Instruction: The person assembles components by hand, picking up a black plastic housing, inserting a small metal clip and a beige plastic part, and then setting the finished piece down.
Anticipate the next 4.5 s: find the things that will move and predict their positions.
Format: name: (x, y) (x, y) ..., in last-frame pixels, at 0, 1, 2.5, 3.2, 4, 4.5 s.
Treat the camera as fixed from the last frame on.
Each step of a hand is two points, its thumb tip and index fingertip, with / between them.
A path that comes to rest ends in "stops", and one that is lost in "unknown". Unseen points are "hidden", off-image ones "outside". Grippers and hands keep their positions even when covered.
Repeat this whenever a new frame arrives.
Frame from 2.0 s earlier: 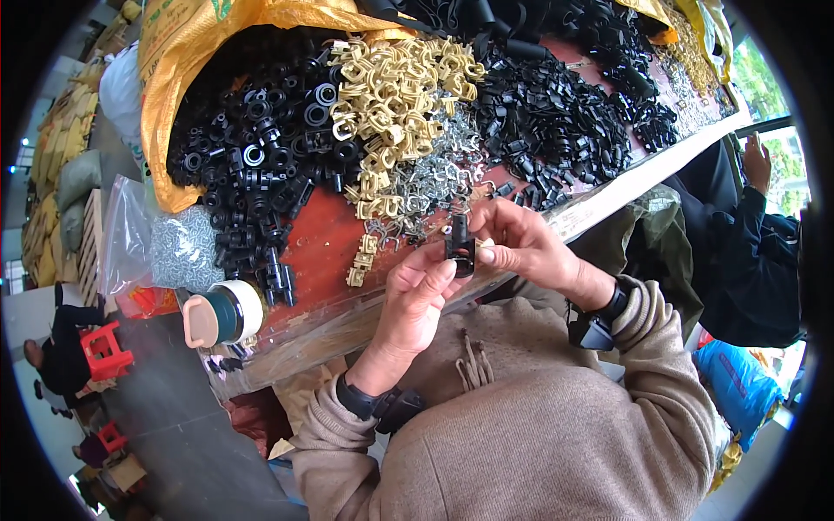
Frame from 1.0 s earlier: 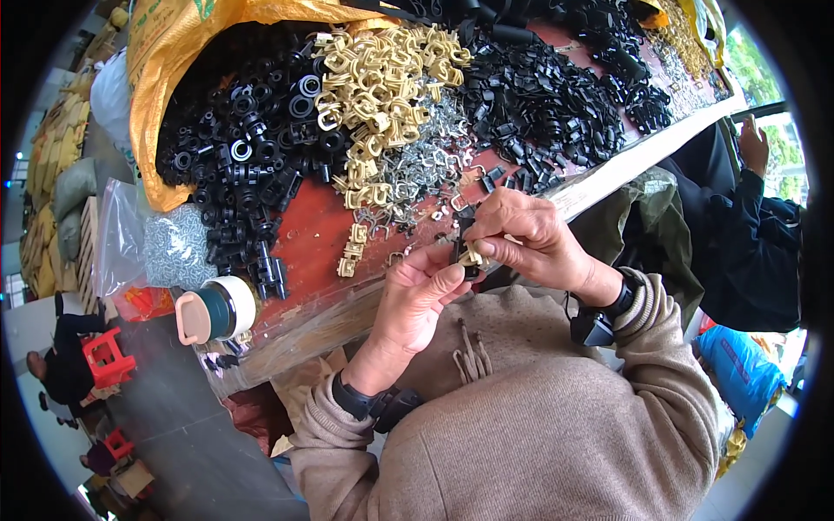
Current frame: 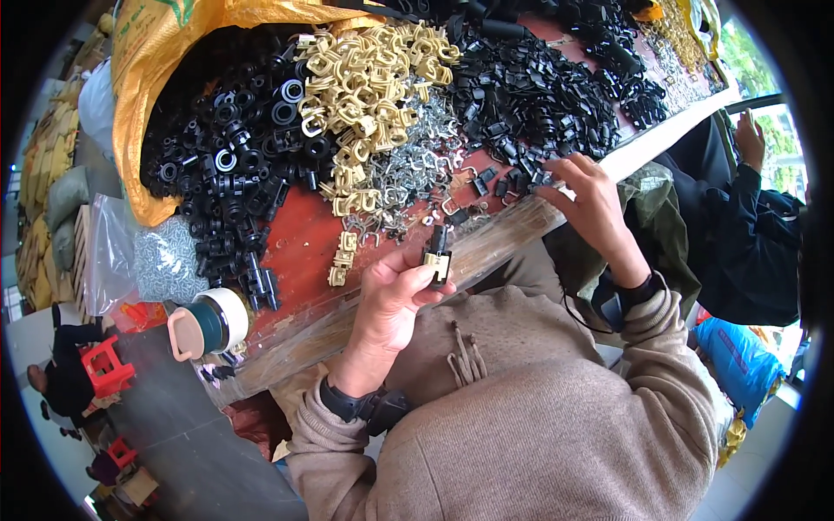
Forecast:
black plastic housing: (438, 255) (445, 233) (449, 224) (444, 248) (461, 256) (460, 276)
beige plastic part: (437, 266) (448, 249) (441, 235) (431, 249) (452, 256) hidden
black cylindrical sleeve: hidden hidden hidden (554, 66) (504, 239) (490, 270)
small black plastic button: (542, 178) (463, 233) (461, 216) hidden hidden hidden
left hand: (428, 267)/(440, 257) (445, 257)/(447, 230) (435, 241)/(440, 215) (424, 259)/(431, 236) (447, 263)/(449, 244) (460, 278)/(460, 262)
right hand: (538, 193)/(543, 176) (475, 244)/(482, 264) (511, 41)/(505, 20) (551, 66)/(535, 60) (507, 267)/(487, 221) (488, 298)/(476, 261)

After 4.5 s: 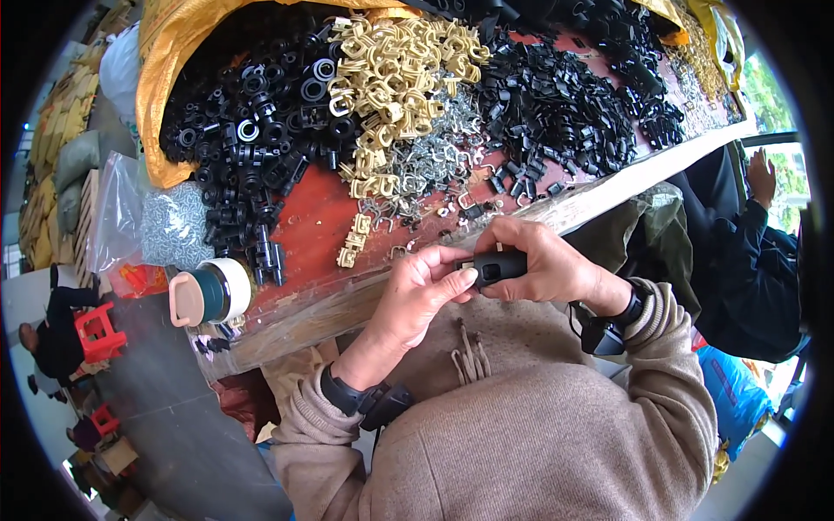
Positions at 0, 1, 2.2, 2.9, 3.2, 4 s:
black plastic housing: hidden hidden (287, 255) (323, 240) (312, 228) (443, 240)
left hand: (470, 271)/(471, 256) (335, 255)/(302, 229) (300, 258)/(270, 240) (339, 247)/(314, 225) (326, 241)/(311, 218) (430, 271)/(441, 258)
right hand: (495, 294)/(487, 256) (657, 219)/(667, 208) (430, 232)/(424, 221) (453, 212)/(439, 203) (454, 216)/(443, 198) (455, 276)/(410, 229)

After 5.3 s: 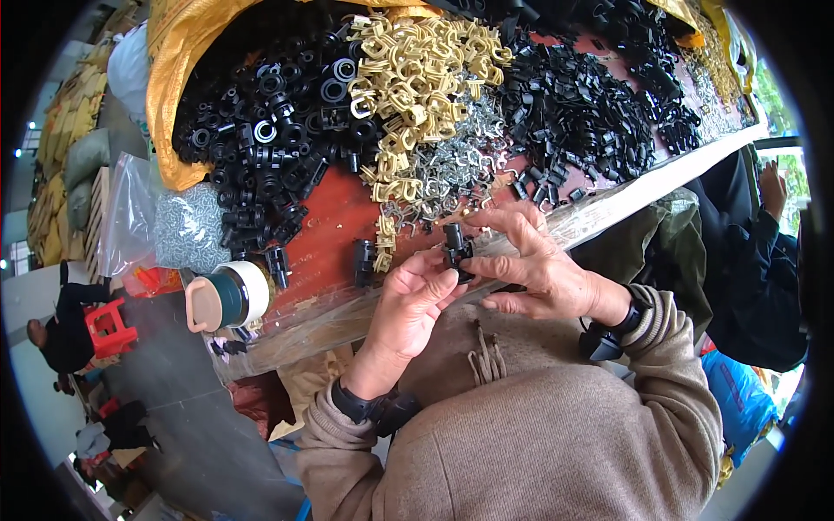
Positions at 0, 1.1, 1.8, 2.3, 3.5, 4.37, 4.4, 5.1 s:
black plastic housing: (457, 250) (466, 255) (453, 251) (447, 235) (443, 224) (449, 228) (448, 228) (414, 207)
left hand: (448, 272)/(453, 250) (453, 272)/(465, 255) (439, 265)/(445, 256) (431, 255)/(440, 237) (422, 237)/(448, 222) (429, 244)/(445, 224) (429, 244)/(446, 224) (397, 225)/(423, 208)
right hand: (494, 304)/(473, 267) (500, 301)/(478, 264) (487, 169)/(489, 166) (486, 172)/(491, 161) (483, 235)/(479, 220) (488, 217)/(483, 230) (488, 217)/(483, 230) (495, 205)/(503, 202)

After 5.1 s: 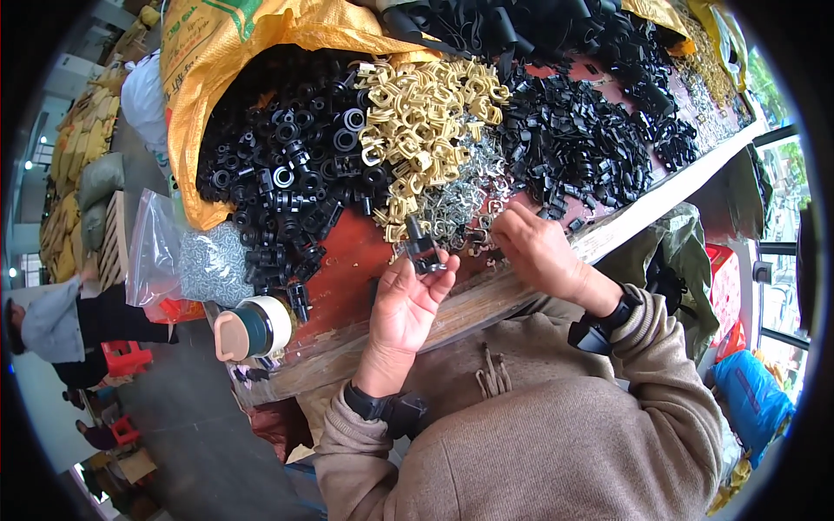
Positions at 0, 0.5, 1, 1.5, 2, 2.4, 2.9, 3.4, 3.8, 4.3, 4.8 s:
black plastic housing: (422, 247) (464, 262) (475, 268) (467, 285) (399, 266) (444, 267) (472, 295) (475, 337) (444, 306) (468, 270) (460, 279)
beige plastic part: hidden hidden hidden hidden hidden (470, 279) (496, 292) (480, 331) (441, 317) (467, 281) (463, 286)
left hand: (408, 265)/(430, 248) (448, 282)/(461, 259) (461, 290)/(474, 265) (461, 308)/(473, 290) (395, 283)/(404, 269) (432, 280)/(445, 265) (454, 301)/(473, 291) (463, 323)/(484, 319) (436, 317)/(455, 307) (458, 287)/(466, 258) (452, 287)/(463, 270)
right hand: (497, 241)/(505, 237) (488, 274)/(495, 266) (495, 287)/(495, 281) (481, 308)/(489, 284) (446, 240)/(436, 227) (483, 292)/(469, 263) (512, 297)/(496, 258) (501, 336)/(475, 316) (548, 273)/(540, 252) (557, 218)/(569, 212) (572, 217)/(579, 211)

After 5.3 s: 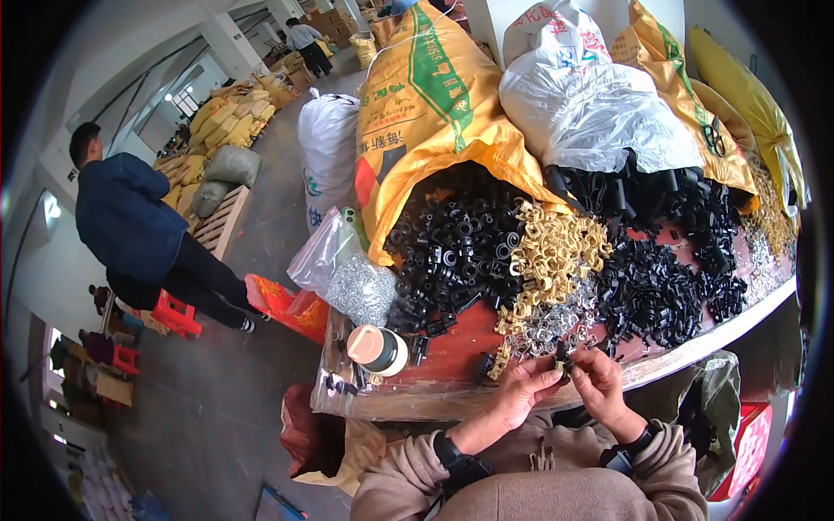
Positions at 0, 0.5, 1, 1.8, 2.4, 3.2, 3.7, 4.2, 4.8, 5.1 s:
black plastic housing: (560, 361) (566, 375) (561, 387) (521, 355) (527, 361) (541, 397) (531, 387) (552, 386) hidden hidden
beige plastic part: (559, 369) hidden hidden (515, 362) (526, 379) (540, 402) hidden hidden hidden hidden
black cylindrical sleeve: hidden hidden hidden hidden (627, 212) (572, 397) (558, 397) (571, 395) (590, 396) (690, 383)
left hand: (554, 373)/(561, 357) (555, 374)/(566, 366) (556, 385)/(565, 385) (514, 364)/(520, 355) (523, 365)/(530, 353) (545, 403)/(546, 390) (538, 390)/(537, 374) (557, 402)/(556, 371) (569, 405)/(568, 372) (510, 382)/(500, 353)
right hand: (573, 372)/(576, 358) (560, 391)/(570, 366) (553, 408)/(565, 375) (631, 251)/(635, 243) (623, 220)/(628, 206) (565, 417)/(566, 387) (555, 422)/(550, 373) (578, 425)/(547, 373) (610, 396)/(578, 367) (682, 387)/(687, 369)

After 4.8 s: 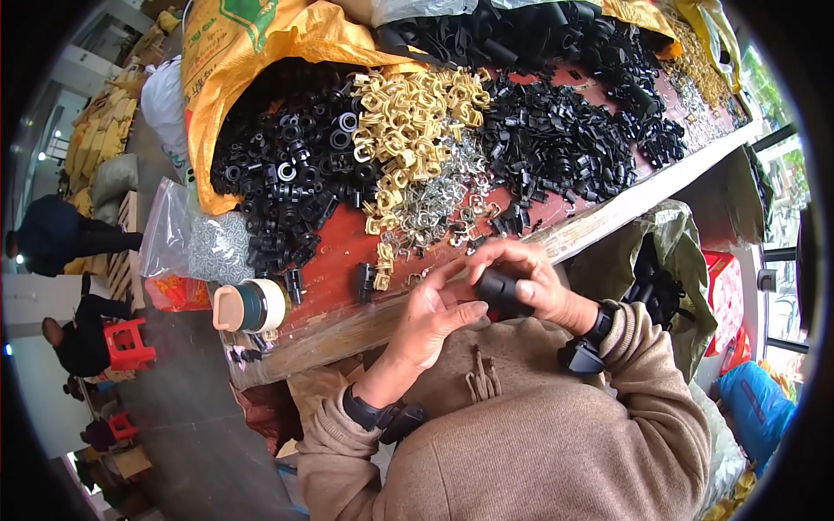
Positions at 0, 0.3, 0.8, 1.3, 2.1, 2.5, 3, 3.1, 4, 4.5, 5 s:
black cylindrical sleeve: (503, 292) (643, 247) hidden hidden hidden hidden hidden hidden hidden hidden hidden
small metal spring: hidden hidden hidden hidden (415, 270) (408, 266) (408, 262) (408, 263) (427, 266) (433, 263) (452, 260)
left hand: (482, 305)/(471, 260) (400, 293)/(380, 260) (383, 283)/(367, 260) (390, 271)/(379, 248) (408, 274)/(404, 269) (402, 273)/(400, 272) (399, 265)/(398, 266) (397, 262)/(399, 267) (420, 269)/(418, 268) (417, 261)/(414, 262) (378, 266)/(373, 250)
right hand: (530, 289)/(478, 254) (634, 254)/(635, 229) (513, 229)/(513, 222) (480, 242)/(481, 236) (422, 271)/(427, 284) (423, 279)/(429, 274) (417, 275)/(424, 274) (417, 271)/(425, 271) (436, 273)/(436, 281) (443, 262)/(444, 268) (452, 261)/(459, 265)

